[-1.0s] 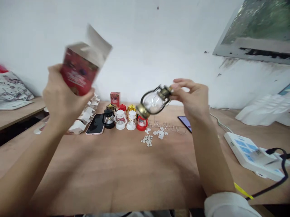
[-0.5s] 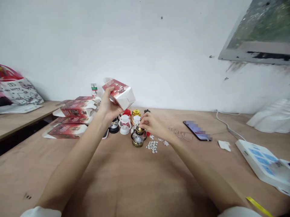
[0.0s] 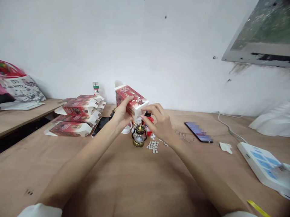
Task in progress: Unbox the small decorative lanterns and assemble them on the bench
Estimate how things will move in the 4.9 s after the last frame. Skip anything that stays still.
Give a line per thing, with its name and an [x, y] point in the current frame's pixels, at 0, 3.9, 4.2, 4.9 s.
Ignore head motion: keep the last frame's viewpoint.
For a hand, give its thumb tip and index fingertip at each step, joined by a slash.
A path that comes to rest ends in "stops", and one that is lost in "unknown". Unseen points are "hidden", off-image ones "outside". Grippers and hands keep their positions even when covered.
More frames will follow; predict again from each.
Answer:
red cardboard lantern box: [131, 101] [77, 114] stops
bronze miniature lantern: [140, 135] [140, 135] [138, 136] [154, 109]
left hand: [136, 97]/[133, 97] [59, 100]/[52, 101] [48, 85]/[40, 82] [150, 126]/[151, 109]
right hand: [143, 116]/[142, 112] [144, 140]/[135, 125] [144, 140]/[132, 131] [157, 117]/[159, 95]

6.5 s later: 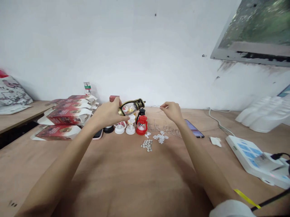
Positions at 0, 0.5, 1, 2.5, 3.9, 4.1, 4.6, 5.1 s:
bronze miniature lantern: [131, 107] [131, 112] [133, 118] [129, 146] [131, 147] [131, 148] [131, 147] [129, 143]
thin wire lantern handle: [156, 107] [156, 123] hidden hidden hidden hidden hidden hidden
small white battery cover: hidden hidden [131, 113] [134, 147] [135, 148] [135, 149] [136, 147] [143, 140]
left hand: [130, 116]/[122, 106] [129, 121]/[121, 112] [136, 122]/[133, 111] [130, 146]/[136, 140] [133, 146]/[137, 139] [133, 147]/[138, 140] [131, 146]/[136, 137] [130, 142]/[134, 135]
right hand: [161, 108]/[160, 109] [158, 121]/[155, 121] [158, 106]/[155, 106] [151, 133]/[148, 134] [139, 146]/[138, 148] [138, 146]/[138, 150] [135, 145]/[137, 148] [143, 137]/[143, 142]

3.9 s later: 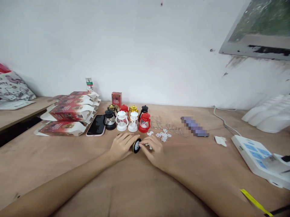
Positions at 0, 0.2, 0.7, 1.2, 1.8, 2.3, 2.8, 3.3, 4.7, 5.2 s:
small white battery cover: [137, 146] [137, 147] [138, 145] [145, 137] hidden hidden hidden hidden hidden hidden
right hand: [141, 144]/[140, 146] [140, 144]/[140, 147] [137, 143]/[139, 145] [145, 135]/[145, 139] [168, 130]/[166, 130] [166, 129]/[163, 124] [160, 133]/[157, 131] [158, 135]/[157, 136] [144, 150]/[142, 148] [152, 137]/[150, 139]

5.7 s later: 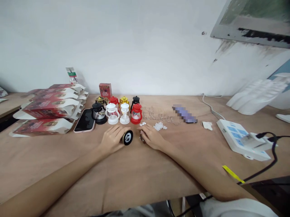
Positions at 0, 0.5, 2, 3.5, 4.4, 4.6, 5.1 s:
bronze miniature lantern: [124, 137] [125, 137] [125, 141] [123, 135] [126, 133] [126, 132] [125, 129]
left hand: [125, 136]/[130, 130] [126, 137]/[130, 130] [129, 139]/[132, 134] [129, 135]/[133, 130] [132, 135]/[136, 132] [131, 135]/[137, 132] [123, 130]/[130, 123]
right hand: [142, 131]/[138, 132] [144, 129]/[140, 129] [130, 142]/[132, 146] [134, 138]/[134, 141] [139, 135]/[139, 138] [139, 134]/[139, 136] [136, 137]/[134, 137]

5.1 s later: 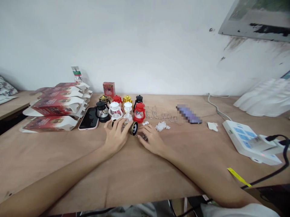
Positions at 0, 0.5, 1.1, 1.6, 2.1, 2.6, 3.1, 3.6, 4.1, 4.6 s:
bronze miniature lantern: [128, 127] [130, 127] [104, 120] stops
left hand: [126, 128]/[132, 122] [130, 130]/[129, 119] [116, 126]/[124, 120] [114, 129]/[119, 124] [126, 135]/[130, 131] [150, 144]/[148, 131] [145, 141]/[142, 134] [143, 143]/[141, 141] [144, 140]/[142, 141] [144, 137]/[143, 137]
right hand: [139, 136]/[137, 135] [137, 137]/[138, 138] [136, 141]/[138, 134] [136, 144]/[137, 139] [144, 132]/[141, 132] [155, 133]/[152, 131] [155, 140]/[153, 139] [155, 138]/[154, 140] [154, 135]/[154, 139] [152, 137]/[151, 139]

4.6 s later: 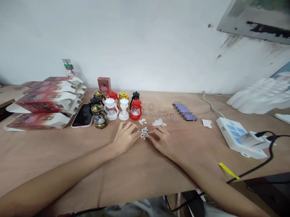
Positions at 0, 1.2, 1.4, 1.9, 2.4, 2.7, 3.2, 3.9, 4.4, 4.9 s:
left hand: [140, 135]/[139, 135] [139, 133]/[138, 131] [140, 137]/[136, 134] [142, 139]/[142, 138] [140, 138]/[136, 137] [139, 135]/[137, 133] [146, 140]/[141, 129] [148, 138]/[146, 130] [147, 137]/[145, 134] [146, 137]/[144, 136]
right hand: [148, 135]/[147, 137] [145, 139]/[145, 140] [145, 140]/[146, 141] [148, 134]/[148, 135] [148, 140]/[147, 140] [146, 139]/[145, 141] [146, 137]/[147, 130] [148, 136]/[145, 128] [147, 136]/[146, 133] [147, 136]/[146, 134]

